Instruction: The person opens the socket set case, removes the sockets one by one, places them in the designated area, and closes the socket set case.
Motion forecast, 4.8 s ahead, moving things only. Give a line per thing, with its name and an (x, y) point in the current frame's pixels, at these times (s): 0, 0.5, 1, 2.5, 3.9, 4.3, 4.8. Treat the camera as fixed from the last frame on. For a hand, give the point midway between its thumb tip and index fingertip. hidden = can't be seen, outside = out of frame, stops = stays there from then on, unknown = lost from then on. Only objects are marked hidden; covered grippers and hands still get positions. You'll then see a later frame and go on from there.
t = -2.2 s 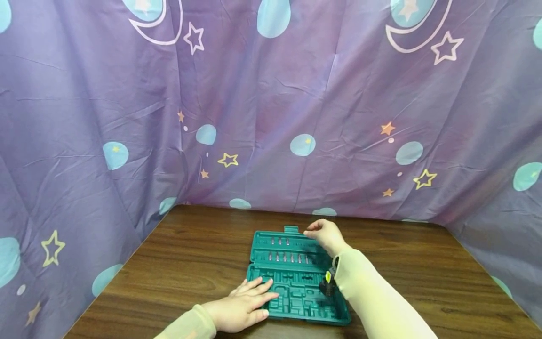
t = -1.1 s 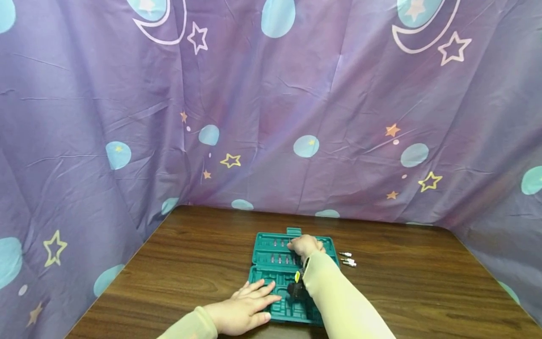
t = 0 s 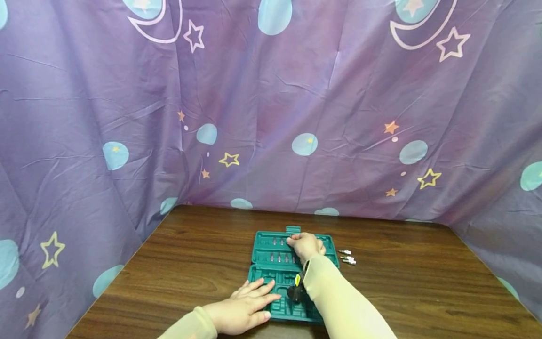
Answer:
small silver bit socket: (289, 241) (294, 233) (318, 235) (347, 262) (351, 266) stops
right hand: (296, 237) (301, 233) (325, 237) (356, 263) (351, 252) (319, 237) (292, 239)

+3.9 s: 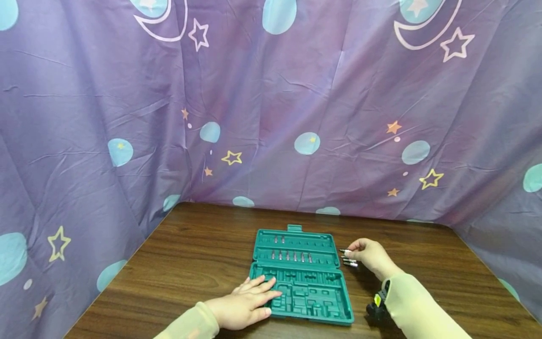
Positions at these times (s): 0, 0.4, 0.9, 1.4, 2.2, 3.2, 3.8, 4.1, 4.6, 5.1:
small silver bit socket: (283, 240) (283, 240) (283, 240) (283, 242) (284, 241) (294, 231) (322, 237) (333, 242) (343, 251) (348, 264)
right hand: (352, 251) (320, 236) (293, 237) (292, 238) (289, 237) (300, 232) (329, 236) (341, 242) (352, 251) (358, 263)

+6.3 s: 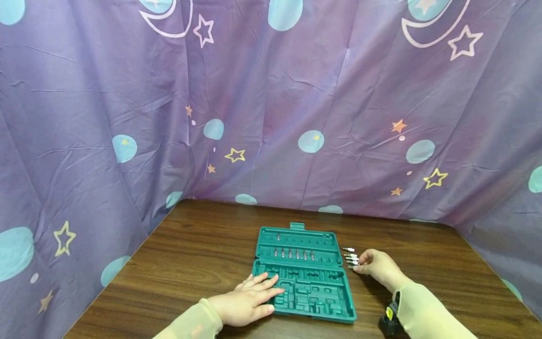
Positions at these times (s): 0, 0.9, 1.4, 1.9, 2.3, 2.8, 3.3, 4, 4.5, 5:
small silver bit socket: (279, 237) (279, 237) (279, 237) (278, 238) (278, 239) (279, 239) (280, 239) (288, 232) (321, 235) (350, 257)
right hand: (362, 264) (295, 232) (289, 235) (290, 234) (291, 235) (287, 236) (285, 236) (295, 234) (328, 239) (360, 258)

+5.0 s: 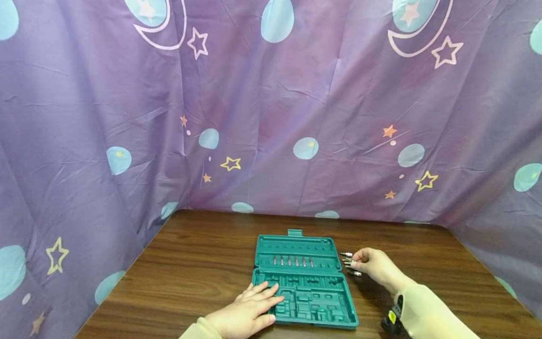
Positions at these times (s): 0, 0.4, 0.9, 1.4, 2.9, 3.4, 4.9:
small silver bit socket: (348, 261) (354, 276) (355, 276) (354, 275) hidden hidden (357, 275)
small silver bit socket: (312, 263) (312, 263) (312, 263) (312, 263) (312, 262) (312, 262) (346, 261)
right hand: (358, 262) (363, 276) (363, 275) (363, 273) (319, 261) (319, 260) (354, 262)

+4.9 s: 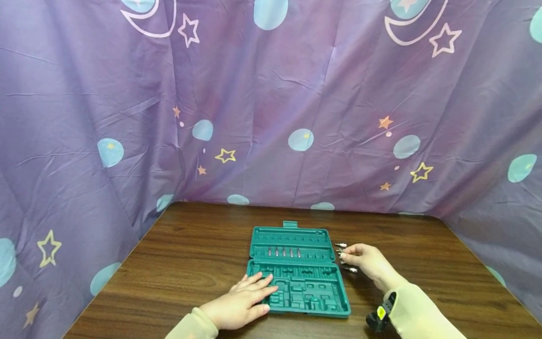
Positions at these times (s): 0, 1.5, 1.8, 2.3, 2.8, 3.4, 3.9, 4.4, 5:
small silver bit socket: (340, 252) (350, 269) (349, 270) (348, 268) (350, 269) stops
small silver bit socket: (299, 253) (299, 253) (299, 253) (299, 253) (299, 253) (295, 242) (296, 243) (300, 240) (299, 238)
right hand: (348, 253) (358, 267) (358, 268) (358, 265) (316, 235) (300, 239) stops

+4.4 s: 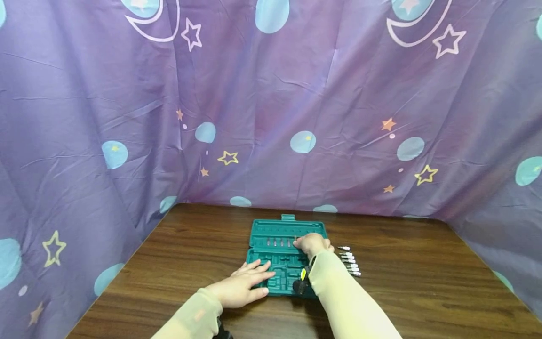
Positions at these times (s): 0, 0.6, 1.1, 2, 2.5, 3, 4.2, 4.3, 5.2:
small silver bit socket: (296, 243) (296, 241) (297, 241) (324, 236) (346, 253) (351, 272) (352, 277) (351, 276) hidden
right hand: (303, 241) (303, 241) (303, 238) (331, 238) (353, 252) (360, 270) (361, 273) (360, 269) (299, 236)

